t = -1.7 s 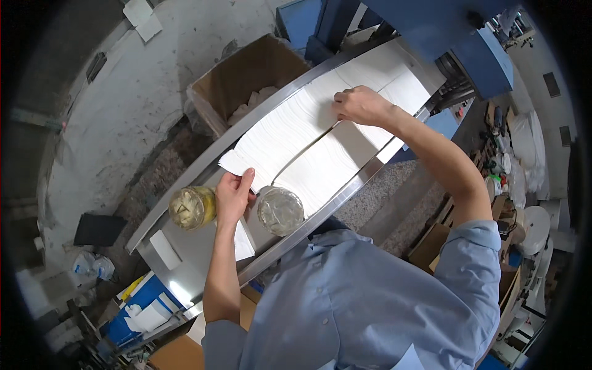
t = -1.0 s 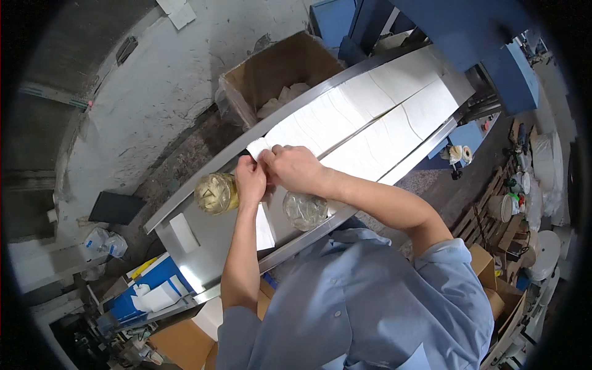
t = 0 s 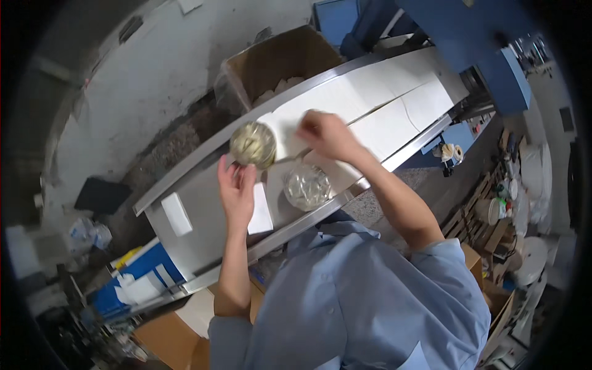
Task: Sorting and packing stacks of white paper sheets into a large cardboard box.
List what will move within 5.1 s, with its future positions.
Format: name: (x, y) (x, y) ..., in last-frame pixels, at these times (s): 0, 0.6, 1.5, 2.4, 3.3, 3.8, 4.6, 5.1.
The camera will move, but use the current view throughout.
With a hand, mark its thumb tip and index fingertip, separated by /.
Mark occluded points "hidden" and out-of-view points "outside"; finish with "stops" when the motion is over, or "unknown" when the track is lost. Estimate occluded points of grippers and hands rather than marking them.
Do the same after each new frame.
small stack of folded white sheets: (259, 209) (264, 214) (220, 222) stops
left hand: (252, 168)/(230, 157) (263, 212)/(244, 201) (352, 173)/(348, 152) (391, 179)/(381, 151) (384, 159)/(381, 135) (377, 153)/(370, 142) (381, 138)/(372, 142) (388, 146)/(375, 144)
right hand: (301, 134)/(306, 129) (362, 163)/(365, 162) (378, 160)/(382, 151) (392, 136)/(397, 133) (387, 135)/(395, 132) (386, 134)/(394, 131) (385, 138)/(392, 134) (389, 142)/(394, 136)

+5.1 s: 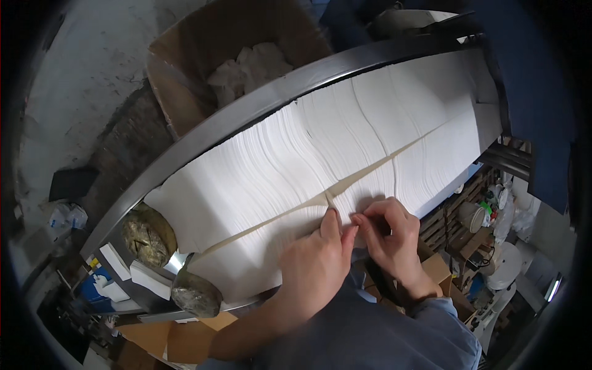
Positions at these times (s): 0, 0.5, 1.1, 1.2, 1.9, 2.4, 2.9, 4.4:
loose creased white sheet: hidden (338, 209) (329, 202) (328, 199) (334, 200) (378, 245) (363, 187) hidden
left hand: (354, 229)/(335, 218) (350, 231)/(330, 220) (333, 232)/(323, 216) (329, 234)/(324, 211) (324, 231)/(320, 216) (325, 225)/(317, 218) (323, 227)/(316, 216) (325, 243)/(318, 199)
right hand: (360, 217)/(370, 212) (358, 218)/(369, 215) (351, 221)/(347, 213) (345, 225)/(343, 213) (347, 223)/(351, 211) (393, 254)/(405, 257) (376, 205)/(381, 193) (334, 214)/(347, 187)

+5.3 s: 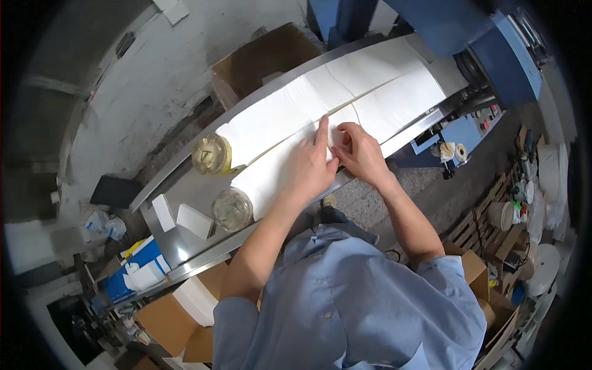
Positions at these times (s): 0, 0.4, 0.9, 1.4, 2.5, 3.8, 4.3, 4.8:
small stack of folded white sheets: (195, 221) (195, 221) (203, 214) (192, 213) (212, 222) (205, 218) (201, 194) (220, 200)
thin folded white sheet: hidden hidden hidden hidden hidden hidden (236, 204) (168, 251)
left hand: (334, 156)/(321, 117) (214, 199)/(192, 189) (208, 212)/(197, 213) (185, 215)/(186, 195) (215, 230)/(209, 204) (206, 224)/(211, 203) (215, 223)/(217, 206) (153, 258)/(145, 260)
right hand: (335, 148)/(341, 128) (345, 148)/(348, 130) (285, 161)/(285, 141) (214, 212)/(212, 195) (226, 229)/(221, 211) (208, 221)/(206, 199) (207, 198)/(205, 180) (219, 182)/(220, 167)

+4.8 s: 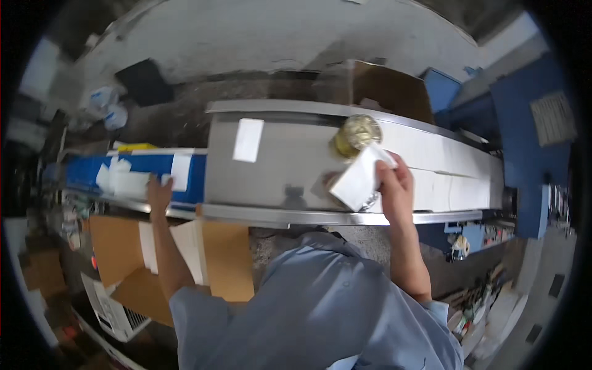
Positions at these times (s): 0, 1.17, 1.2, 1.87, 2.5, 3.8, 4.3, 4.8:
clear tape-wrapped jar weight: (368, 201) (368, 201) (368, 201) (343, 189) (288, 169) stops
small stack of folded white sheets: (361, 177) (358, 195) (358, 195) (370, 194) (345, 198) (335, 168) (327, 167) (335, 186)
left hand: (171, 172)/(157, 168) (345, 194)/(361, 176) (347, 196)/(362, 175) (328, 209)/(336, 162) (332, 152)/(356, 169) (330, 175)/(323, 154) (326, 177)/(318, 150) (345, 170)/(332, 159)
right hand: (381, 164)/(378, 152) (364, 210)/(372, 187) (366, 210)/(372, 189) (370, 205)/(371, 196) (353, 207)/(352, 201) (340, 217)/(347, 197) (343, 214)/(351, 188) (362, 218)/(365, 204)

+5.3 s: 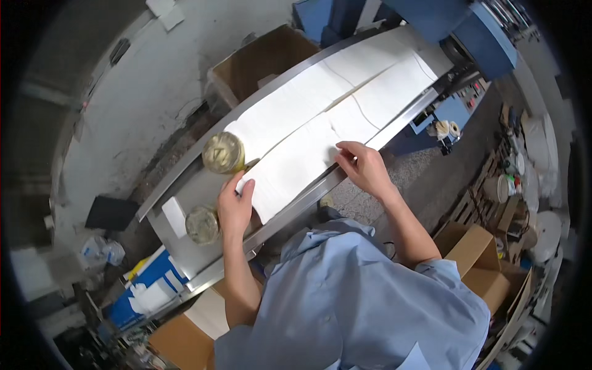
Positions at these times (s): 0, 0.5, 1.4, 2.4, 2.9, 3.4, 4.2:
long stack of folded white sheets: (298, 162) (298, 162) (298, 162) (298, 162) (305, 156) (284, 167) (273, 181)
left hand: (252, 182)/(242, 174) (257, 182)/(235, 171) (250, 193)/(225, 186) (255, 198)/(236, 191) (256, 198)/(233, 190) (242, 205)/(222, 196) (231, 211)/(224, 206)
right hand: (341, 157)/(340, 147) (353, 158)/(357, 149) (337, 162)/(344, 155) (360, 142)/(366, 133) (362, 140)/(367, 129) (339, 157)/(344, 150) (322, 141)/(333, 114)

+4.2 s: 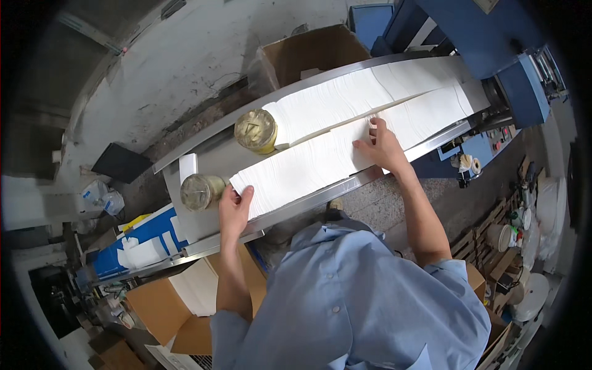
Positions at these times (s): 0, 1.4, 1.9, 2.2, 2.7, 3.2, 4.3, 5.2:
long stack of folded white sheets: (305, 166) (297, 170) (303, 173) (285, 190) (202, 308) (162, 327) (182, 294) (184, 291)
left hand: (249, 188)/(244, 182) (258, 181)/(248, 178) (269, 186)/(251, 175) (256, 226)/(219, 218) (209, 330)/(194, 328) (173, 342)/(170, 345) (186, 305)/(194, 314) (189, 304)/(196, 314)
right hand: (355, 142)/(370, 120) (330, 160)/(358, 128) (341, 164)/(366, 126) (338, 169)/(362, 123) (213, 282)/(193, 246) (154, 311)/(140, 294) (175, 286)/(166, 271) (179, 286)/(168, 274)

